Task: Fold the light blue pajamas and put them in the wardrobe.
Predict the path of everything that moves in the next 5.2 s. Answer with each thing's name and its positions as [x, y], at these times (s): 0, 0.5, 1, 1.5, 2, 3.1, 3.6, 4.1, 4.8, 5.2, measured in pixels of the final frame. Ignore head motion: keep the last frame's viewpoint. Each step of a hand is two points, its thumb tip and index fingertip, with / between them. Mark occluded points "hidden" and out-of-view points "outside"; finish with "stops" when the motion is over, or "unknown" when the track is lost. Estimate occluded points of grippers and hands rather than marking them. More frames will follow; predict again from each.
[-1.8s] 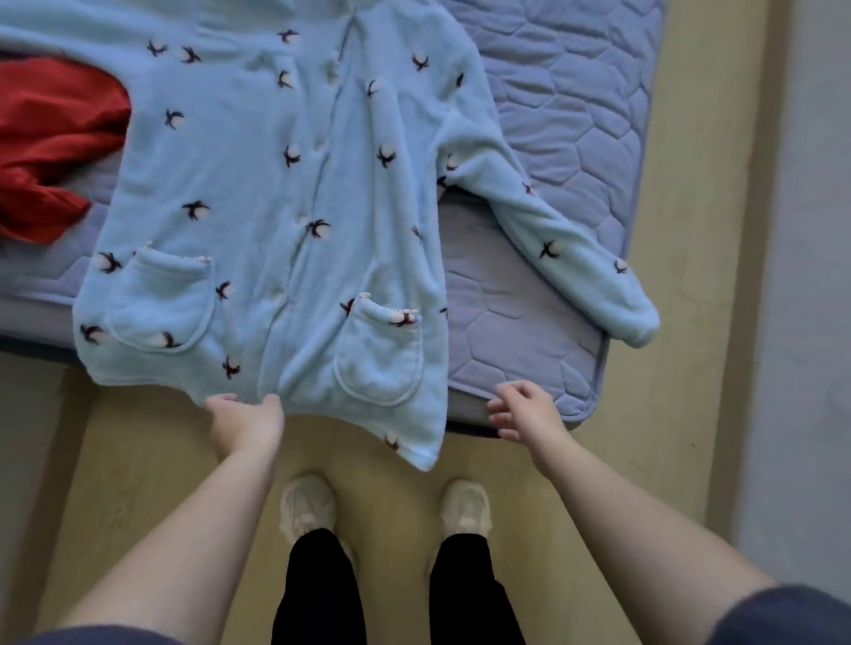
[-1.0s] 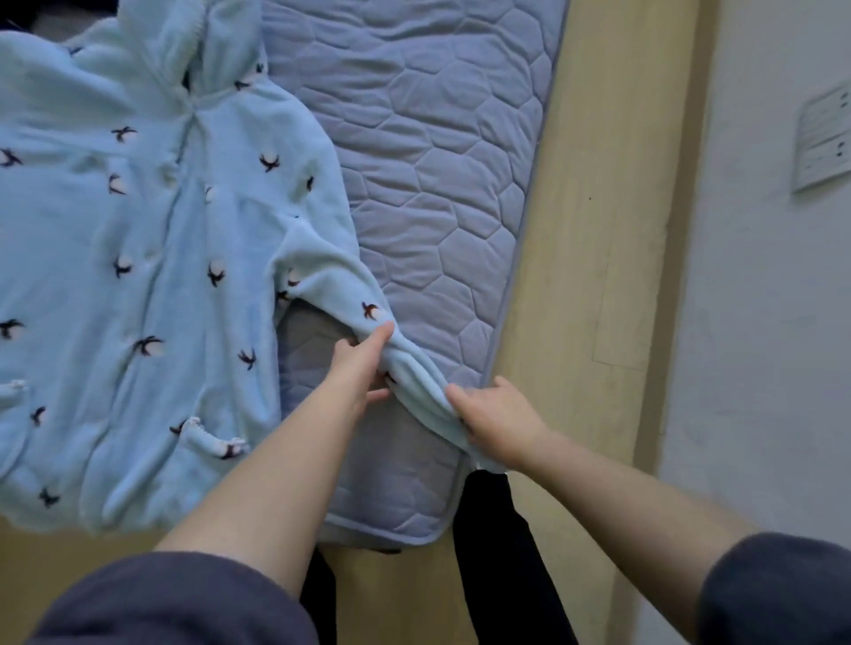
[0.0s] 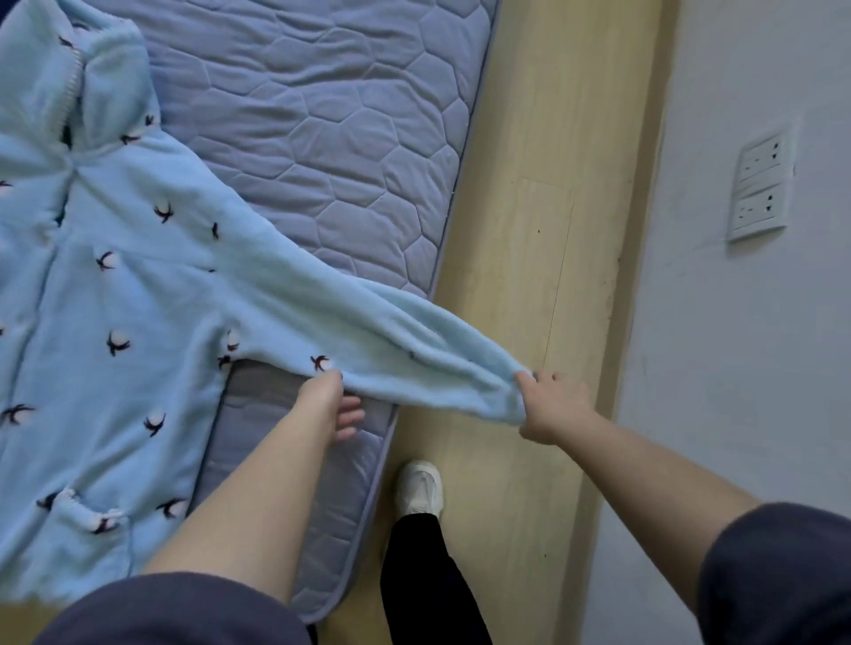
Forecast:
light blue fleece pajama top: [93, 359] [118, 301] [123, 284] [150, 279] [194, 267] [195, 269] [172, 292] [164, 302] [106, 296] outside
left hand: [342, 376]/[353, 382] [323, 299]/[328, 272] [320, 286]/[306, 234] [368, 272]/[373, 224] [383, 285]/[391, 226] [393, 293]/[368, 239] [339, 376]/[349, 340] [360, 353]/[365, 330] [470, 256]/[482, 287] [42, 190]/[162, 252]
right hand: [528, 414]/[523, 378] [421, 331]/[417, 321] [470, 282]/[479, 258] [438, 299]/[429, 296] [585, 342]/[575, 336] [588, 315]/[578, 293] [579, 317]/[573, 321] [568, 359]/[571, 330] [536, 289]/[518, 265] [5, 390]/[3, 388]

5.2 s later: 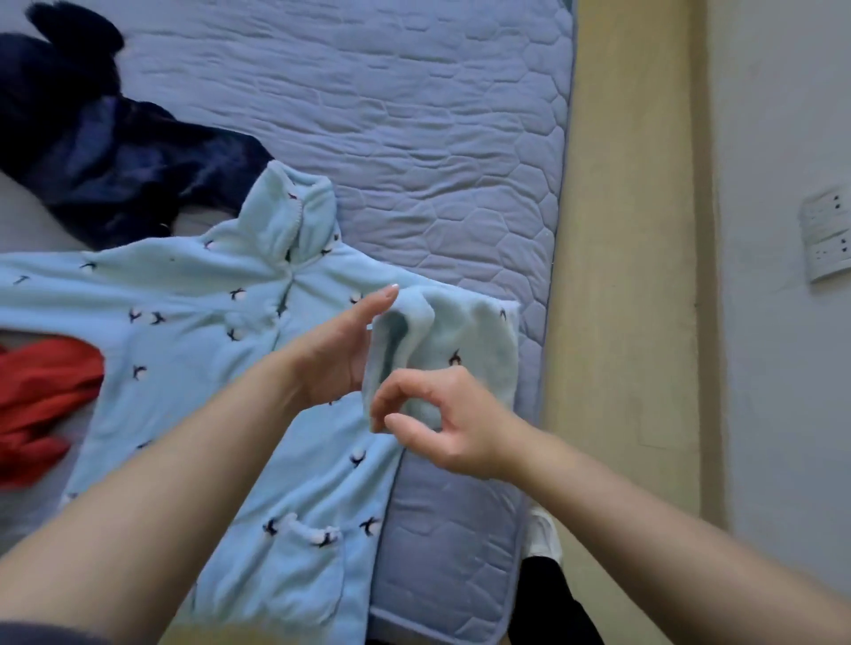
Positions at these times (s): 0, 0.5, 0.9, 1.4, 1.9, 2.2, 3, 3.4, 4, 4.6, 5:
light blue fleece pajama top: [286, 426] [158, 435] [236, 419] [242, 414] [230, 404] [254, 410] [248, 406] [260, 402] [169, 366] [92, 323] outside
left hand: [401, 294]/[438, 324] [71, 415]/[85, 419] [160, 446]/[138, 457] [149, 455]/[138, 473] [283, 439]/[244, 397] [406, 429]/[406, 386] [225, 409]/[203, 375] [229, 418]/[213, 380] [32, 294]/[25, 307] outside outside
right hand: [390, 409]/[381, 410] [86, 523]/[74, 521] [365, 393]/[372, 337] [426, 392]/[431, 360] [395, 332]/[400, 286] [398, 294]/[389, 288] [279, 382]/[283, 344] [287, 383]/[297, 345] [140, 338]/[150, 298] [44, 327]/[66, 284] outside

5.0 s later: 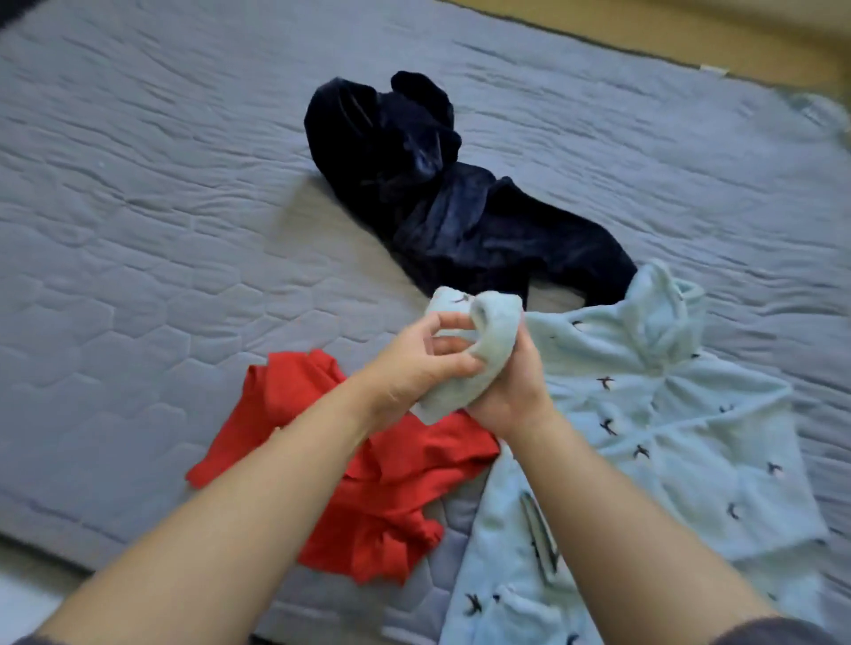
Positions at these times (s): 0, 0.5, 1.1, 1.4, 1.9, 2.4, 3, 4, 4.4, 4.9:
light blue fleece pajama top: [645, 459] [736, 593] [674, 555] [656, 542] [621, 486] [640, 530] [657, 563] [658, 576] [655, 573] [645, 559]
left hand: [481, 366]/[479, 330] outside [585, 504]/[586, 506] [566, 446]/[564, 447] [519, 437]/[517, 425] [534, 623]/[518, 568] outside outside outside outside
right hand: [508, 307]/[436, 329] outside/[838, 642] [773, 587]/[765, 565] [642, 425]/[649, 399] [564, 343]/[560, 331] [696, 604]/[703, 557] outside outside outside outside

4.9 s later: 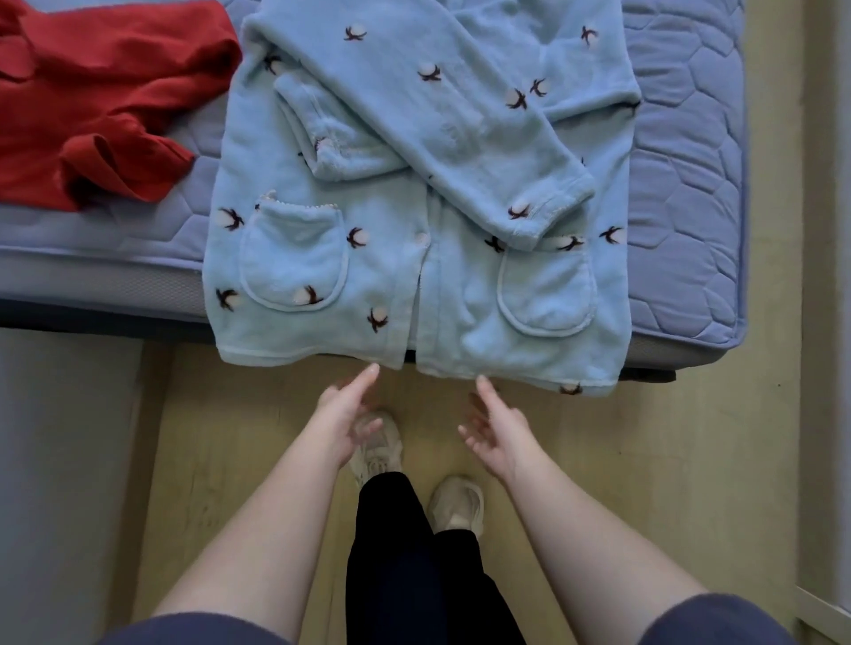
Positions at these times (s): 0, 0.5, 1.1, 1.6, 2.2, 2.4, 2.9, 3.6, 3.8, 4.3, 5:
light blue fleece pajama top: [425, 140] [430, 151] [455, 250] [471, 12] [446, 46] [446, 70] [452, 176] [446, 200] [444, 214] [449, 220] [457, 205]
left hand: [376, 366]/[361, 375] [304, 321]/[293, 319] [247, 504]/[242, 483] outside [366, 149]/[360, 45] [332, 135]/[364, 83] [348, 308]/[359, 245] [255, 157]/[239, 179] [276, 85]/[259, 100] [322, 42]/outside outside
right hand: [476, 376]/[481, 390] [582, 347]/[582, 346] [691, 514]/[677, 505] outside [531, 169]/[529, 72] [560, 149]/[519, 88] [565, 325]/[531, 268] [644, 195]/[647, 213] [631, 128]/[625, 148] [573, 108]/[574, 73] outside

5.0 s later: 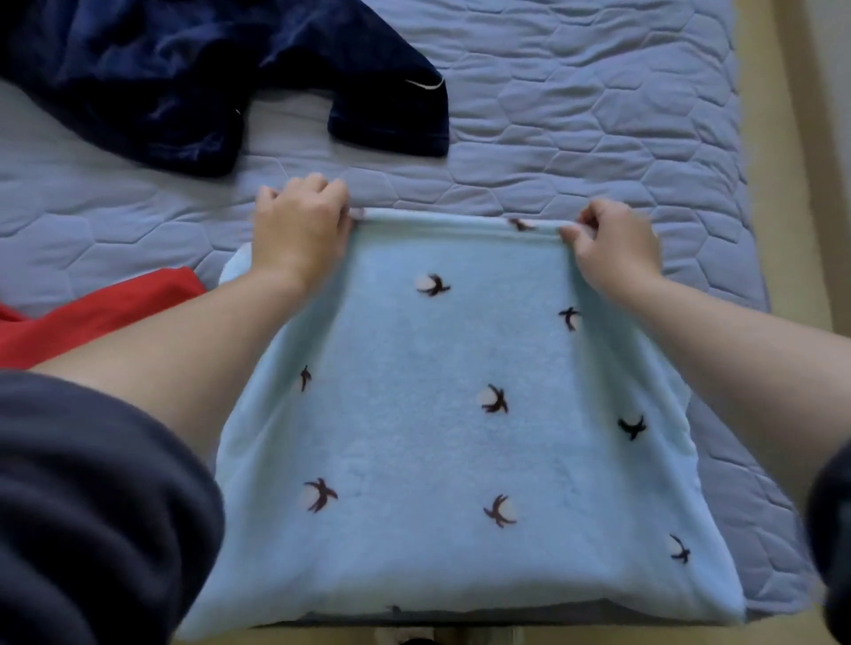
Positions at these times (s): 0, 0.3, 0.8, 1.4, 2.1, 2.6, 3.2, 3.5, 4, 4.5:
light blue fleece pajama top: [459, 412] [457, 433] [445, 442] [449, 453] outside [482, 423] [493, 395] [477, 402] [479, 402] [474, 394]
left hand: [338, 209]/[333, 211] [352, 310]/[344, 272] [228, 562]/[198, 589] [388, 563]/[410, 525] outside/[250, 142] [347, 404]/[334, 423] [326, 330]/[327, 325] [340, 327]/[329, 337] [424, 370]/[400, 310] [406, 358]/[376, 307]
right hand: [565, 224]/[576, 227] [523, 267]/[528, 245] [419, 318]/[433, 255] [482, 323]/[492, 316] [826, 165]/[793, 133] [637, 488]/[619, 472] [663, 340]/[677, 327] [618, 346]/[639, 313] [465, 380]/[472, 320] [492, 358]/[510, 311]

